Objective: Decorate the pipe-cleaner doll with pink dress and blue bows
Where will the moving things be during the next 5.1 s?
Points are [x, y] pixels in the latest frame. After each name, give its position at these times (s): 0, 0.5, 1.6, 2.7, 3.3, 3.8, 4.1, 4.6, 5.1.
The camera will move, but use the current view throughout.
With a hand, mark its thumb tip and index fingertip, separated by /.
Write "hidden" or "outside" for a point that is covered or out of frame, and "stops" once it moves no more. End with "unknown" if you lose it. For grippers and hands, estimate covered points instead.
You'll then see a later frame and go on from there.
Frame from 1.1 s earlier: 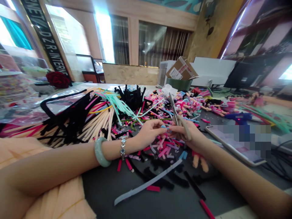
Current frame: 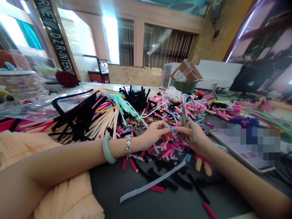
metal scissors with beige handles: [185, 119] [185, 119] [184, 118] [184, 117] [184, 117] [183, 118] [182, 119] [184, 118] [179, 121]
right hand: [174, 127]/[179, 125] [173, 129]/[178, 125] [175, 129]/[177, 125] [174, 130]/[178, 126] [173, 128]/[178, 126] [173, 130]/[179, 128] [173, 130]/[178, 129] [172, 133]/[178, 127] [176, 131]/[179, 130]

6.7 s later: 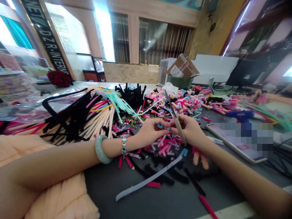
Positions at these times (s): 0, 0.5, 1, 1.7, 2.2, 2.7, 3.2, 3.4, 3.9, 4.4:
metal scissors with beige handles: [175, 117] [174, 118] [174, 118] [182, 115] [181, 115] [183, 114] [179, 116] [179, 116] [178, 118] [198, 106]
right hand: [171, 130]/[172, 126] [170, 130]/[173, 126] [171, 130]/[172, 126] [171, 127]/[176, 124] [171, 126]/[175, 124] [171, 127]/[173, 123] [170, 128]/[172, 123] [169, 127]/[171, 124] [169, 126]/[172, 124] [199, 113]/[200, 113]

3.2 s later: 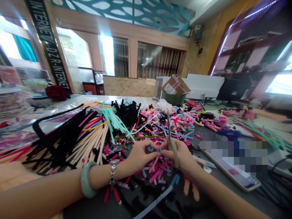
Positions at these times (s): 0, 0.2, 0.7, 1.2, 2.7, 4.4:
metal scissors with beige handles: [171, 139] [170, 139] [169, 140] [189, 126] [185, 139] [185, 139]
small blue pipe-cleaner bow: [160, 150] [159, 150] [159, 151] [159, 151] [157, 151] [121, 136]
small blue pipe-cleaner bow: [150, 148] [151, 147] [151, 150] [150, 149] [149, 150] [110, 136]
left hand: [160, 153]/[158, 151] [160, 152]/[159, 149] [159, 154]/[160, 150] [160, 154]/[159, 151] [159, 152]/[158, 151] [120, 139]/[120, 134]
right hand: [161, 152]/[164, 147] [160, 152]/[163, 147] [160, 150]/[164, 147] [191, 134]/[192, 133] [194, 130]/[192, 132] [246, 173]/[248, 179]

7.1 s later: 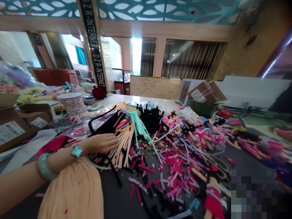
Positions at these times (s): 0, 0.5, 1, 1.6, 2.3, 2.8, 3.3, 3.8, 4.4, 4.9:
small blue pipe-cleaner bow: hidden hidden [157, 116] [179, 117] [177, 117] [177, 120] [177, 119] [177, 120] [183, 125] [182, 126]
blue hot glue gun: [282, 170] outside outside outside [291, 173] [273, 163] [263, 162] [284, 167] [275, 169] [271, 172]

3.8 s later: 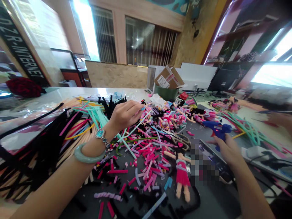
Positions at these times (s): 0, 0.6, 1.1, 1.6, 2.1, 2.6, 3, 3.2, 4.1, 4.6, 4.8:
small blue pipe-cleaner bow: [143, 109] [149, 114] [149, 115] [150, 116] [152, 118] [153, 121] stops
blue hot glue gun: [218, 129] [214, 132] [212, 135] [218, 132] [229, 128] [225, 131] [231, 144] [231, 147] [236, 150] [236, 144] [234, 144]
left hand: [142, 111]/[144, 109] [148, 115]/[150, 113] [147, 115]/[150, 115] [148, 117]/[151, 115] [153, 121]/[153, 119] stops
right hand: [212, 135]/[213, 135] [213, 141]/[213, 142] [211, 143]/[212, 144] [214, 137]/[213, 135] [220, 136]/[218, 133] [216, 136]/[215, 136] [227, 150]/[228, 153] [227, 155]/[230, 158] [233, 157]/[229, 155] [231, 150]/[230, 148] [228, 150]/[227, 146]

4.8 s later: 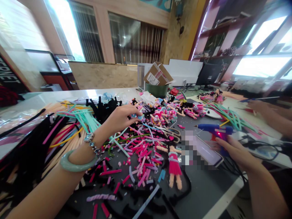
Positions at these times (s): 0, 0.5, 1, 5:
small blue pipe-cleaner bow: [140, 118] [141, 117] [139, 116] [134, 156]
small blue pipe-cleaner bow: [133, 116] [133, 116] [132, 114] [122, 157]
blue hot glue gun: [218, 132] [211, 133] [218, 124] [212, 116]
left hand: [141, 119]/[141, 117] [141, 119]/[141, 117] [141, 118]/[141, 116] [135, 159]/[135, 153]
right hand: [213, 138]/[212, 134] [208, 137]/[207, 135] [210, 128]/[209, 128] [205, 120]/[205, 124]

